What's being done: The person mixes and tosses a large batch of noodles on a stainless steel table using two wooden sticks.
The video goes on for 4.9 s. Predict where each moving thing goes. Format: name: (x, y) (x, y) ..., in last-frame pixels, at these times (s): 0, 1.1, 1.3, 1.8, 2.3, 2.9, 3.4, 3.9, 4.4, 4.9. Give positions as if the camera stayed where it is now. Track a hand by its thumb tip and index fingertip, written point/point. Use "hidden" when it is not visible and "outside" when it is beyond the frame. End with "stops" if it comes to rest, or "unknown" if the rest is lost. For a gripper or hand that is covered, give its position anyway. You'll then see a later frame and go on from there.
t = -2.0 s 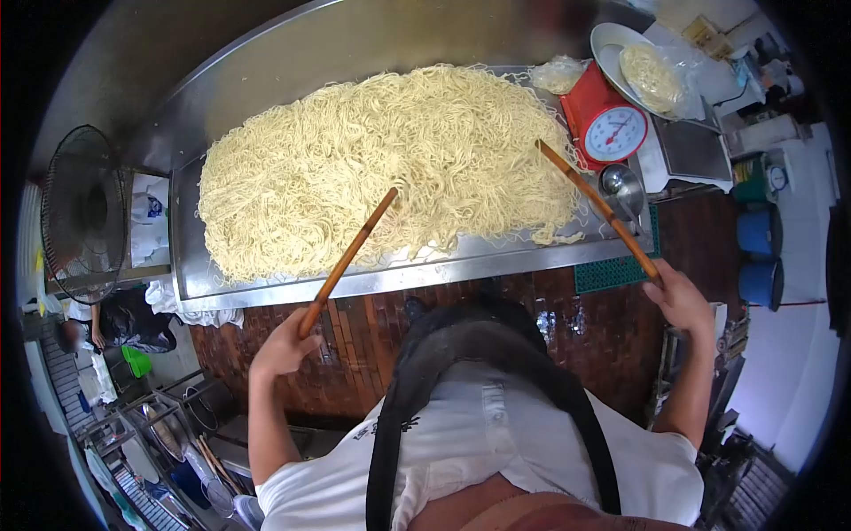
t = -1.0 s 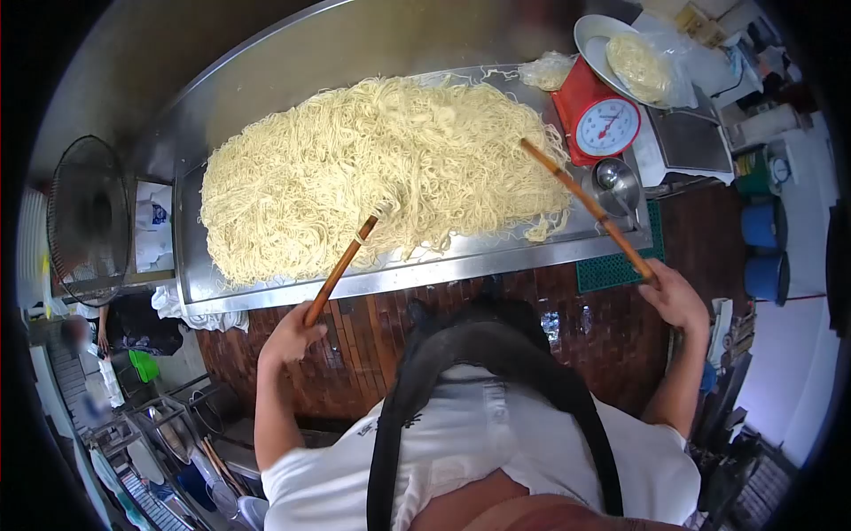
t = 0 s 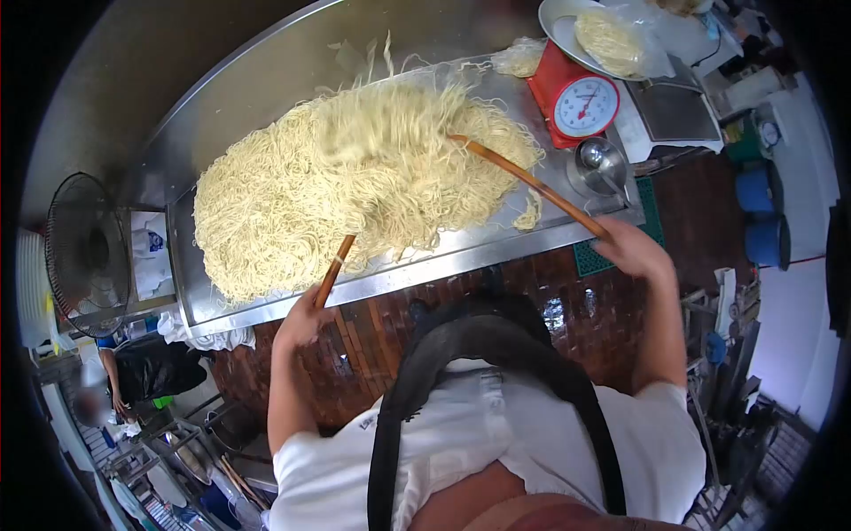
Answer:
dark brown wooden stick: (343, 252) (413, 196) (407, 227) (352, 263) (410, 221) (365, 246) (424, 213) (339, 266) (402, 241) (313, 277)
light brown wooden stick with dark bands: (532, 181) (468, 147) (489, 200) (560, 190) (490, 198) (538, 202) (509, 211) (568, 225) (497, 241) (630, 231)
large pile of yellow noodles: (362, 183) (368, 183) (364, 181) (365, 182) (357, 183) (360, 184) (354, 190) (363, 189) (346, 193) (362, 196)
left hand: (336, 313)/(329, 296) (425, 216)/(413, 200) (414, 234)/(407, 218) (349, 314)/(338, 286) (418, 237)/(411, 217) (357, 294)/(348, 264) (437, 231)/(427, 209) (321, 336)/(314, 305) (406, 273)/(399, 250) (286, 360)/(281, 336)
right hand: (600, 248)/(593, 225) (488, 181)/(488, 169) (487, 214)/(492, 203) (606, 254)/(600, 236) (499, 232)/(503, 220) (560, 253)/(561, 239) (507, 232)/(509, 225) (603, 287)/(600, 268) (503, 269)/(506, 254) (674, 314)/(675, 283)

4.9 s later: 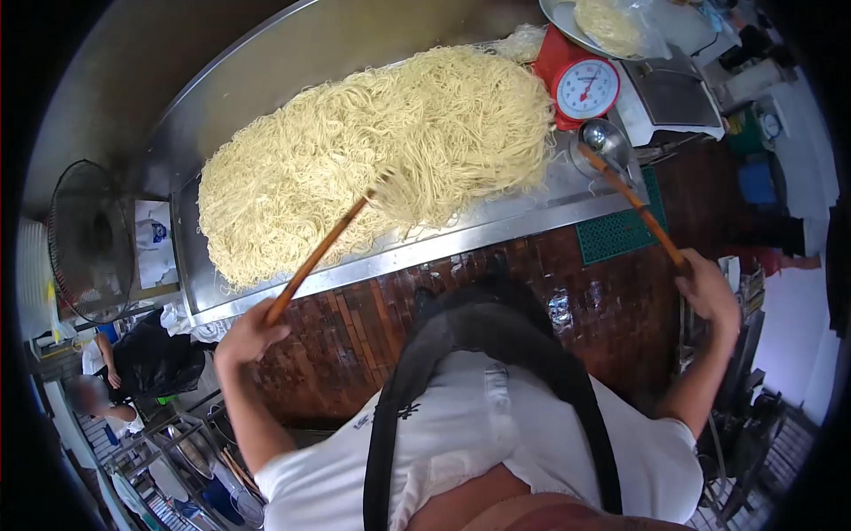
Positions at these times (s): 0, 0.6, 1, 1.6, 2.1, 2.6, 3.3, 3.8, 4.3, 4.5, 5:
dark brown wooden stick: (320, 248) (336, 218) (370, 159) (263, 238) (308, 194) (279, 225) (318, 198) (268, 250) (305, 203) (346, 192) (289, 299)
light brown wooden stick with dark bands: (636, 200) (466, 123) (424, 147) (521, 111) (376, 155) (477, 143) (375, 194) (502, 164) (381, 163) (376, 178) (475, 209)
large pile of yellow noodles: (372, 159) (373, 148) (383, 148) (313, 145) (327, 161) (307, 166) (338, 163) (317, 158) (327, 166) (333, 171) (324, 168)
left hand: (290, 332)/(285, 309) (346, 283)/(330, 274) (388, 200)/(376, 195) (245, 331)/(239, 308) (315, 224)/(310, 216) (263, 276)/(262, 257) (322, 229)/(314, 217) (255, 321)/(250, 302) (318, 258)/(311, 242) (358, 224)/(349, 210) (271, 375)/(271, 361)
right hand: (683, 282)/(682, 252) (497, 146)/(493, 142) (439, 164)/(442, 162) (628, 184)/(622, 158) (397, 193)/(402, 188) (537, 203)/(537, 182) (379, 208)/(385, 201) (576, 216)/(571, 200) (392, 192)/(399, 179) (389, 208)/(395, 201) (558, 260)/(558, 246)

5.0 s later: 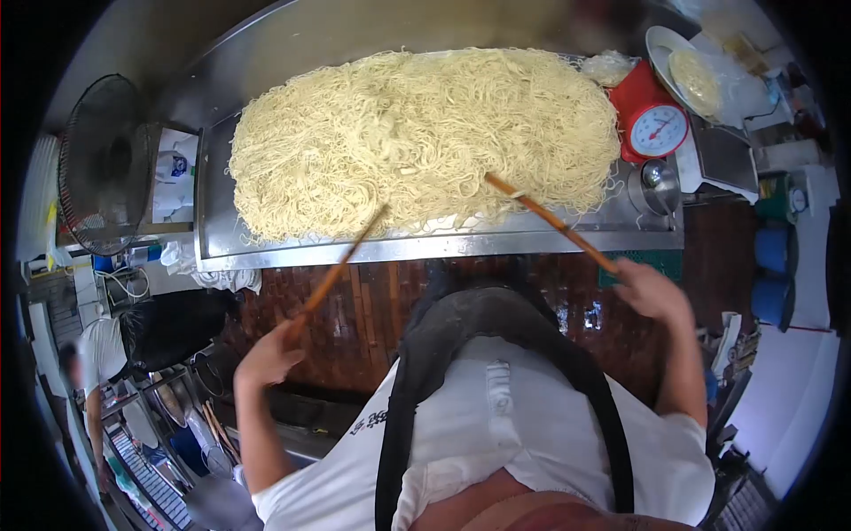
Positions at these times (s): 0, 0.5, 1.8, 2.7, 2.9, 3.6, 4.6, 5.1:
dark brown wooden stick: (338, 268) (382, 258) (385, 171) (461, 216) (450, 226) (435, 228) (562, 214) (513, 201)
light brown wooden stick with dark bands: (553, 220) (469, 187) (484, 162) (648, 213) (667, 220) (683, 222) (691, 205) (634, 179)
large pile of yellow noodles: (420, 139) (417, 137) (417, 125) (435, 131) (443, 133) stops
left hand: (304, 349)/(304, 332) (389, 312)/(378, 293) (409, 190)/(395, 161) (453, 245)/(452, 214) (417, 275)/(406, 250) (372, 317)/(358, 294) (551, 266)/(538, 243) (503, 271)/(489, 244)
right hand: (619, 288)/(621, 275) (482, 224)/(485, 210) (492, 198)/(492, 184) (674, 269)/(674, 252) (705, 275)/(706, 261) (722, 293)/(725, 277) (733, 261)/(729, 237) (661, 234)/(658, 209)

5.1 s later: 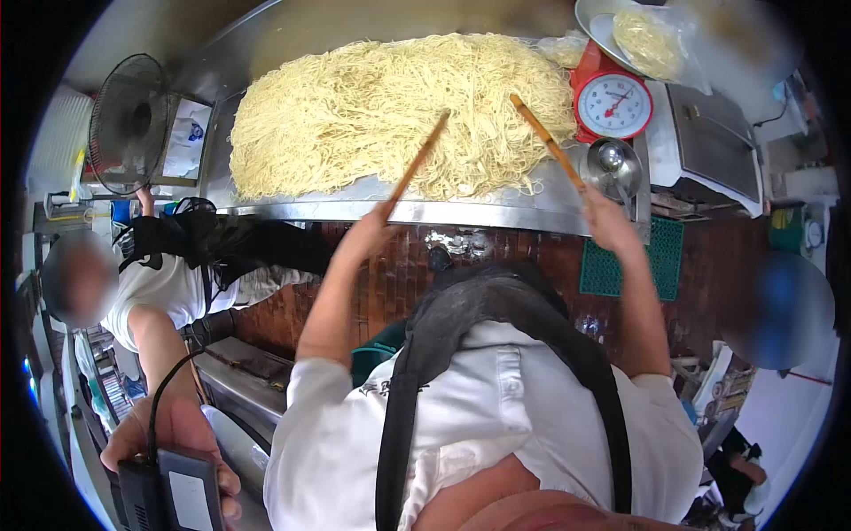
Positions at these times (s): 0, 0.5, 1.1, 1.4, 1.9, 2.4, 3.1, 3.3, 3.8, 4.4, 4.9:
dark brown wooden stick: (415, 165) (438, 172) (425, 176) (419, 185) (429, 186) (437, 185) (435, 184) (435, 184) (434, 184) stops
light brown wooden stick with dark bands: (553, 146) (545, 165) (564, 165) (594, 178) (585, 182) (587, 186) (584, 183) stops
left hand: (398, 228)/(390, 203) (436, 226)/(421, 215) (411, 237)/(402, 229) (394, 255)/(381, 239) (413, 256)/(397, 247) (423, 256)/(405, 253) (421, 253)/(401, 248) (421, 253)/(402, 247) (420, 251)/(398, 247) (417, 247)/(396, 243) (417, 246)/(392, 244)
right hand: (588, 209)/(588, 182) (558, 224)/(566, 204) (599, 236)/(602, 223) (642, 255)/(644, 231) (625, 257)/(629, 229) (621, 261)/(627, 236) (619, 260)/(626, 237) (619, 260)/(626, 237) (619, 261)/(626, 236) (617, 254)/(626, 238) (619, 258)/(624, 224)

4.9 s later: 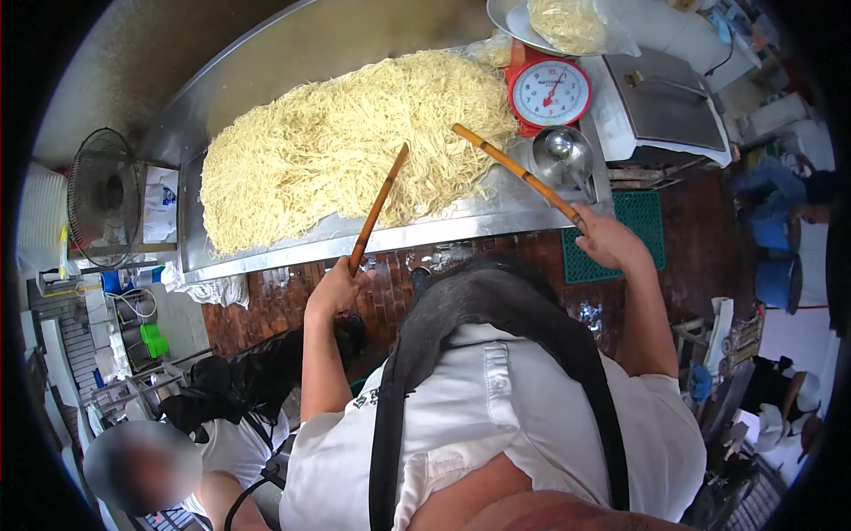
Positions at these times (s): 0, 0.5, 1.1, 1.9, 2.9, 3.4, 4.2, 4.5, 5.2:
right hand: (579, 241)/(577, 206) (572, 239)/(578, 211) (572, 240)/(577, 208) (569, 242)/(576, 209) (563, 234)/(571, 211) (557, 240)/(569, 213) stops

